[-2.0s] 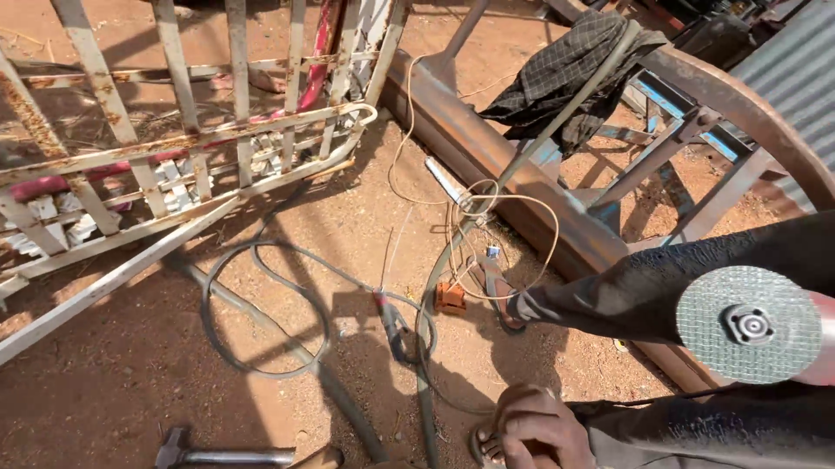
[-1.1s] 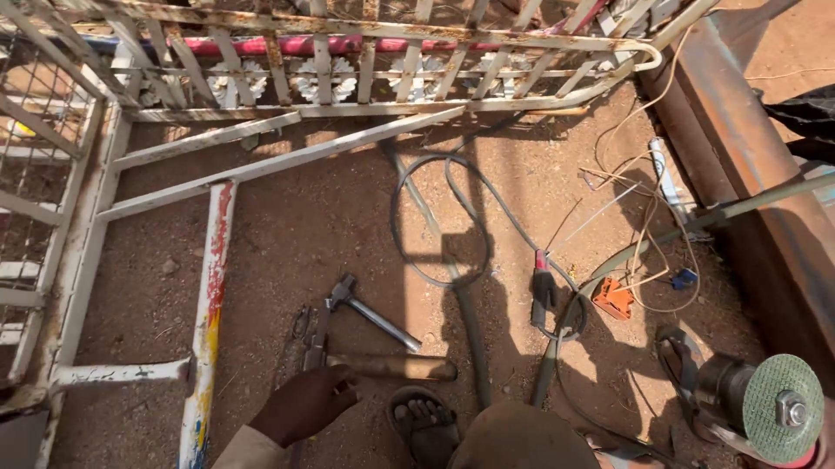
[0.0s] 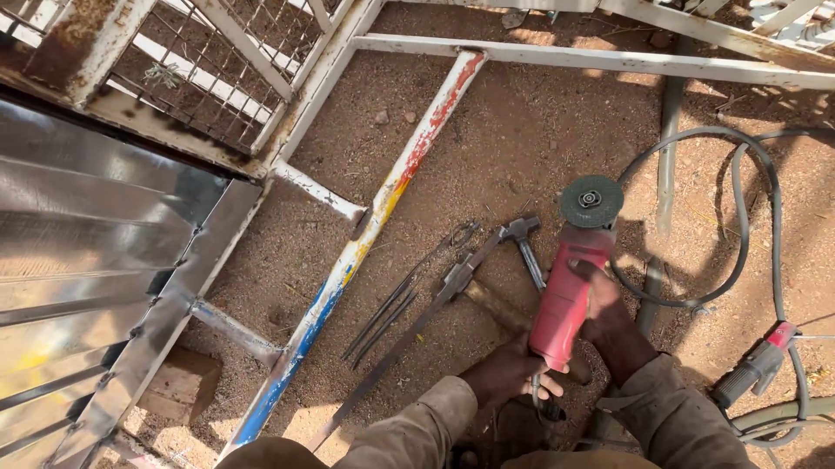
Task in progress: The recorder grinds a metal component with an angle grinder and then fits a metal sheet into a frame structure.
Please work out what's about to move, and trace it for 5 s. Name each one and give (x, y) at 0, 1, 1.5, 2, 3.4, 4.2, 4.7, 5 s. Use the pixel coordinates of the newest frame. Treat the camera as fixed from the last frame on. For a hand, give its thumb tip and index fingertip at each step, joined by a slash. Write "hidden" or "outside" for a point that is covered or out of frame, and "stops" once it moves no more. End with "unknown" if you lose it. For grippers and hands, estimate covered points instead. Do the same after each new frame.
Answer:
red angle grinder: (571, 280) (540, 274) (547, 275) (537, 286) (532, 283) (528, 286) stops
long flat metal strip: (391, 354) (391, 354) (380, 367) (378, 369) (382, 370) (385, 374) stops
left hand: (552, 370)/(560, 343) (533, 355)/(531, 323) (435, 317)/(422, 304) (433, 315)/(428, 312) (434, 316)/(431, 317) (437, 316)/(436, 323) stops
right hand: (573, 263)/(564, 256) (543, 258)/(540, 252) (537, 286)/(535, 261) (530, 297)/(532, 276) (522, 294)/(524, 275) stops

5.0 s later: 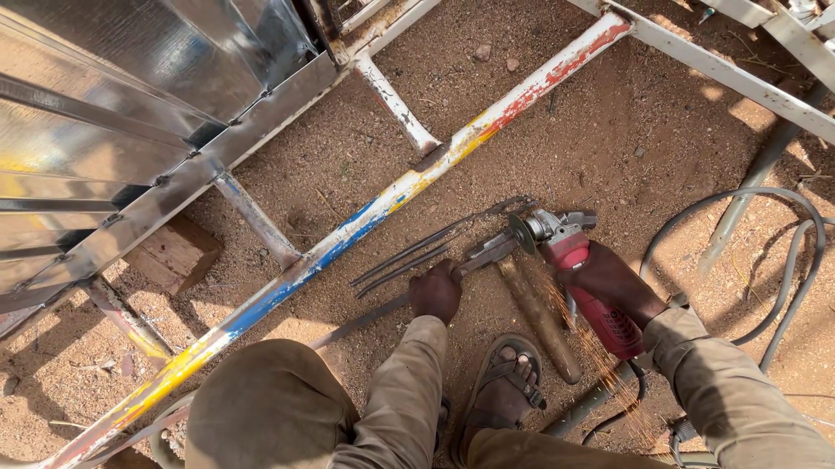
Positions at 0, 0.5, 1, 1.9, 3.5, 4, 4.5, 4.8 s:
red angle grinder: (584, 279) (587, 280) (589, 284) (605, 305) (671, 415) (690, 407) (684, 385) (649, 386)
short flat metal piece: hidden hidden hidden (545, 229) hidden hidden hidden (620, 228)
left hand: (461, 269)/(455, 273) (462, 268)/(456, 273) (462, 267)/(456, 274) (481, 269)/(471, 251) (567, 228)/(568, 193) (711, 269)/(699, 250) unknown
right hand: (561, 278)/(562, 262) (563, 281)/(566, 265) (565, 284)/(568, 267) (601, 301)/(597, 288) (660, 400)/(651, 396) (677, 393)/(672, 399) (656, 378)/(636, 384) (628, 397)/(626, 399)

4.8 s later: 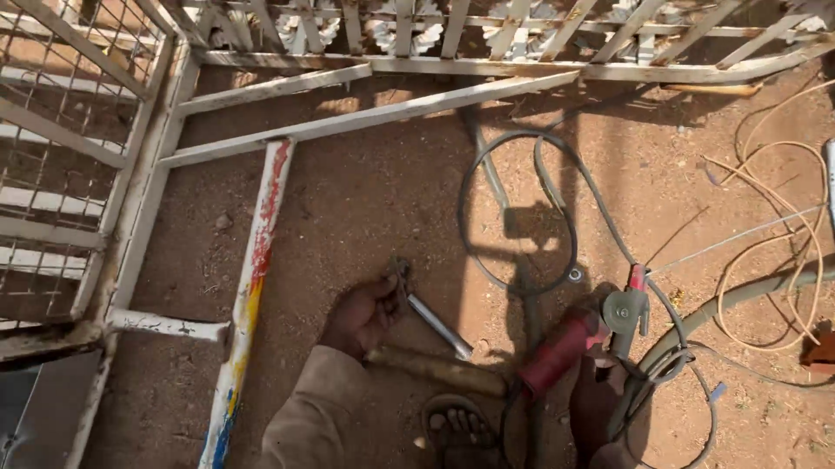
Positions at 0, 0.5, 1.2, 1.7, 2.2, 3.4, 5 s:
red angle grinder: (574, 341) (587, 354) (587, 354) (587, 354) (587, 354) (587, 354) hidden
steel-handled hammer: (431, 318) (431, 318) (436, 316) (424, 311) (423, 304) (417, 319) (329, 319)
short flat metal piece: (399, 280) (390, 295) (382, 304) (352, 315) (341, 331) (344, 321) outside
left hand: (389, 275)/(400, 273) (384, 280)/(393, 276) (373, 285)/(384, 282) (341, 311)/(344, 307) (329, 326)/(340, 319) (327, 317)/(337, 312) outside
right hand: (579, 360)/(583, 361) (502, 359)/(505, 352) (482, 359)/(484, 349) (451, 347)/(457, 333) (447, 328)/(452, 314) (433, 350)/(433, 347) (398, 300)/(399, 294)

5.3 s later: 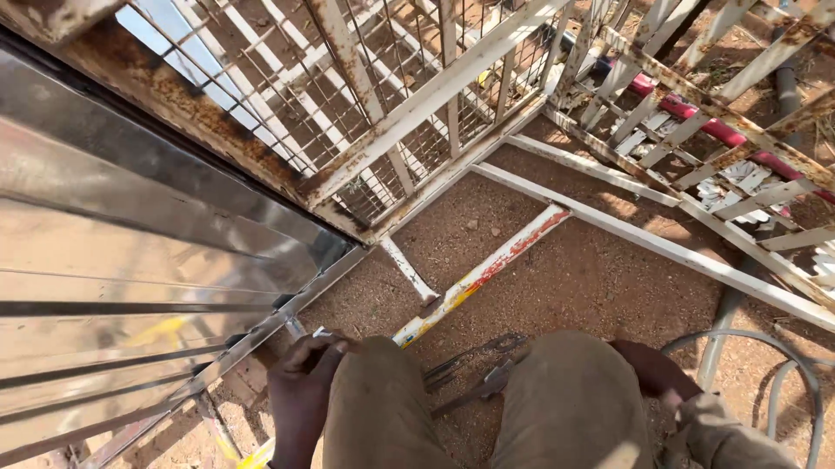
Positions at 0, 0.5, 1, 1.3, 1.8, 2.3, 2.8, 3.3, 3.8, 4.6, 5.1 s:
steel-handled hammer: (578, 373) (588, 339) (581, 377) (570, 345) stops
short flat metal piece: (333, 339) (369, 256) (370, 241) (369, 241) (368, 245) (368, 250) (367, 254) (365, 254) (367, 252) stops
left hand: (337, 351)/(337, 345) (371, 257)/(368, 261) (368, 246)/(369, 249) (370, 241)/(370, 247) (369, 243)/(362, 245) (369, 241)/(366, 248) stops
right hand: (609, 372)/(601, 363) (632, 375)/(621, 378) (648, 455)/(654, 439) (605, 359)/(608, 354) (415, 256)/(414, 255) (380, 260)/(373, 259) (378, 261)/(372, 257) (379, 259)/(377, 254) stops

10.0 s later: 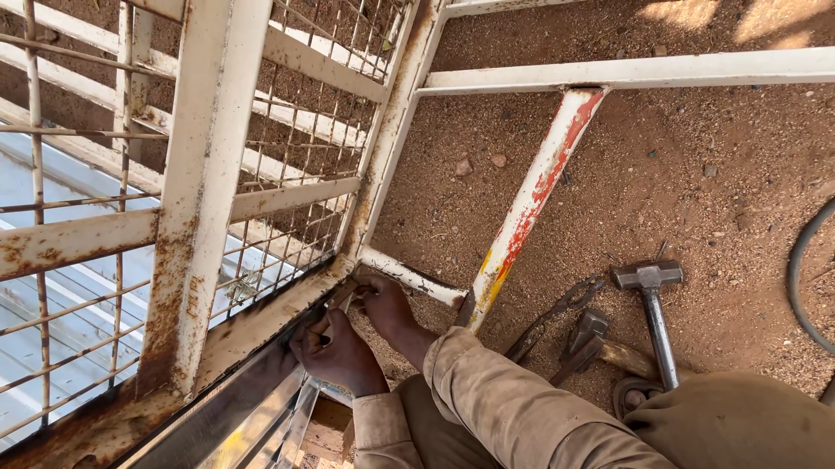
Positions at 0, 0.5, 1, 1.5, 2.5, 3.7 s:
left hand: (329, 313)/(335, 317) (333, 311)/(337, 314) (331, 309)/(338, 317) (330, 312)/(335, 317) (326, 308)/(315, 315) (328, 310)/(322, 313)

